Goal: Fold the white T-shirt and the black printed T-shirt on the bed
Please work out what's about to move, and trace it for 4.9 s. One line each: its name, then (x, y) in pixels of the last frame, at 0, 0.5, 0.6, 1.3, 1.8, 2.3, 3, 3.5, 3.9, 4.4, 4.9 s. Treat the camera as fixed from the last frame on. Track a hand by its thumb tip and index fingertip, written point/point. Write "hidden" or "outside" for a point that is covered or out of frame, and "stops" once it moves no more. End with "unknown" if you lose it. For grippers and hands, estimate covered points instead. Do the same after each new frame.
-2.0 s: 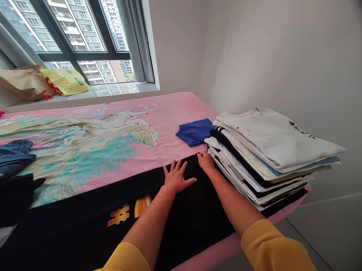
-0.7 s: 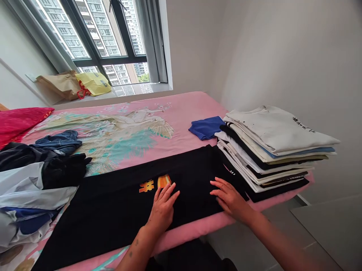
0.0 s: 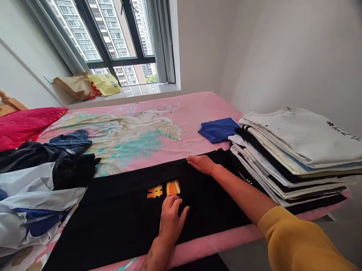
black printed T-shirt: (161, 200) (161, 200) (161, 199) (161, 202) (170, 203) (158, 205) (161, 202) (162, 202) (156, 202) stops
left hand: (185, 205)/(183, 202) (184, 202)/(182, 201) (183, 203)/(180, 198) (191, 190)/(192, 177) (172, 190)/(174, 180) (183, 210)/(182, 198) (190, 189)/(193, 177) (197, 199)/(195, 181) (175, 189)/(176, 180) (187, 200)/(181, 194) (183, 206)/(180, 202)
right hand: (189, 162)/(188, 161) (191, 155)/(194, 154) (203, 148)/(202, 149) (212, 168)/(207, 161) (212, 206)/(210, 199) (218, 218)/(207, 209) (212, 163)/(211, 162) (208, 160)/(213, 163) (214, 158)/(215, 160) (203, 161)/(204, 164) (193, 161)/(191, 164)

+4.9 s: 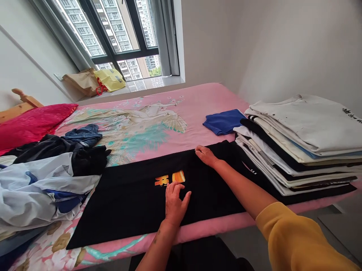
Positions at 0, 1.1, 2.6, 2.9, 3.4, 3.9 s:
left hand: (188, 192)/(185, 188) (186, 176)/(194, 170) (207, 157)/(204, 149) (207, 158)/(203, 148) (190, 180)/(187, 166) (100, 268)/(98, 245)
right hand: (196, 152)/(195, 154) (199, 162)/(194, 159) (210, 157)/(207, 150) (225, 157)/(224, 148) (219, 265)/(214, 252) (258, 210)/(262, 209)

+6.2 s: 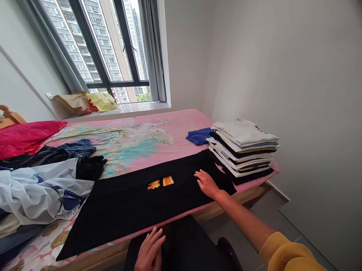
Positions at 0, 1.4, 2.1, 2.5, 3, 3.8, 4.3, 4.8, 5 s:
right hand: (199, 182)/(194, 177) (196, 194)/(190, 188) (196, 195)/(190, 188) (196, 195)/(190, 188) (195, 196)/(191, 188) (195, 197)/(191, 189) (195, 196)/(191, 188) (199, 178)/(195, 175) (199, 164)/(196, 161)

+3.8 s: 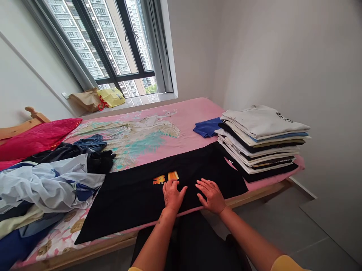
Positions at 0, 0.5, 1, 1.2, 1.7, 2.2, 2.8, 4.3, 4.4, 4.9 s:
black printed T-shirt: (162, 188) (162, 188) (161, 186) (161, 185) (161, 185) (163, 185) (164, 184) (166, 180) stops
left hand: (184, 186)/(180, 184) (184, 179)/(181, 183) (183, 179)/(181, 182) (182, 178)/(180, 183) (178, 179)/(177, 177) (180, 179)/(181, 173) (184, 180)/(185, 173) (201, 169)/(197, 158) stops
right hand: (199, 194)/(195, 186) (199, 194)/(195, 185) (204, 174)/(199, 171) (205, 159)/(202, 155) (198, 155)/(198, 155) (201, 158)/(199, 155) (197, 167)/(191, 165) (209, 156)/(204, 150) (207, 153)/(205, 149) (203, 158)/(199, 153)

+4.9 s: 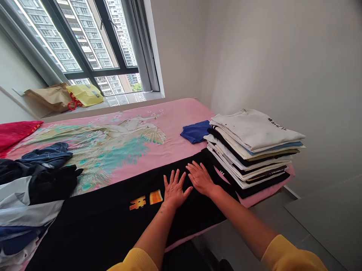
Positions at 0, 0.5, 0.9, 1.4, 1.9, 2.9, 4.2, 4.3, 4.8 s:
black printed T-shirt: (146, 209) (142, 214) (145, 217) (142, 223) (141, 223) (150, 217) (150, 222) (151, 218) (152, 217)
left hand: (191, 187)/(186, 173) (175, 197)/(174, 184) (142, 240)/(135, 221) outside/(73, 264) unknown
right hand: (192, 173)/(188, 166) (192, 180)/(189, 170) (192, 182)/(188, 171) (162, 212)/(163, 194) (174, 202)/(171, 193) (189, 200)/(184, 200) (184, 210)/(184, 207) stops

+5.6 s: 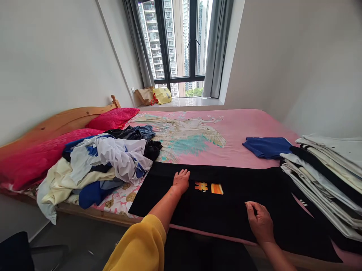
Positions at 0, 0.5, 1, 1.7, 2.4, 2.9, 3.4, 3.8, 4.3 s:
black printed T-shirt: (212, 196) (211, 196) (211, 197) (224, 197) (236, 200) (237, 199) (232, 198) stops
left hand: (187, 180)/(190, 172) (154, 173)/(146, 175) (153, 172)/(147, 180) (173, 166)/(168, 167) (188, 190)/(190, 181) (204, 210)/(207, 200) (189, 182)/(185, 173) (196, 174)/(189, 164) (200, 198)/(197, 184)

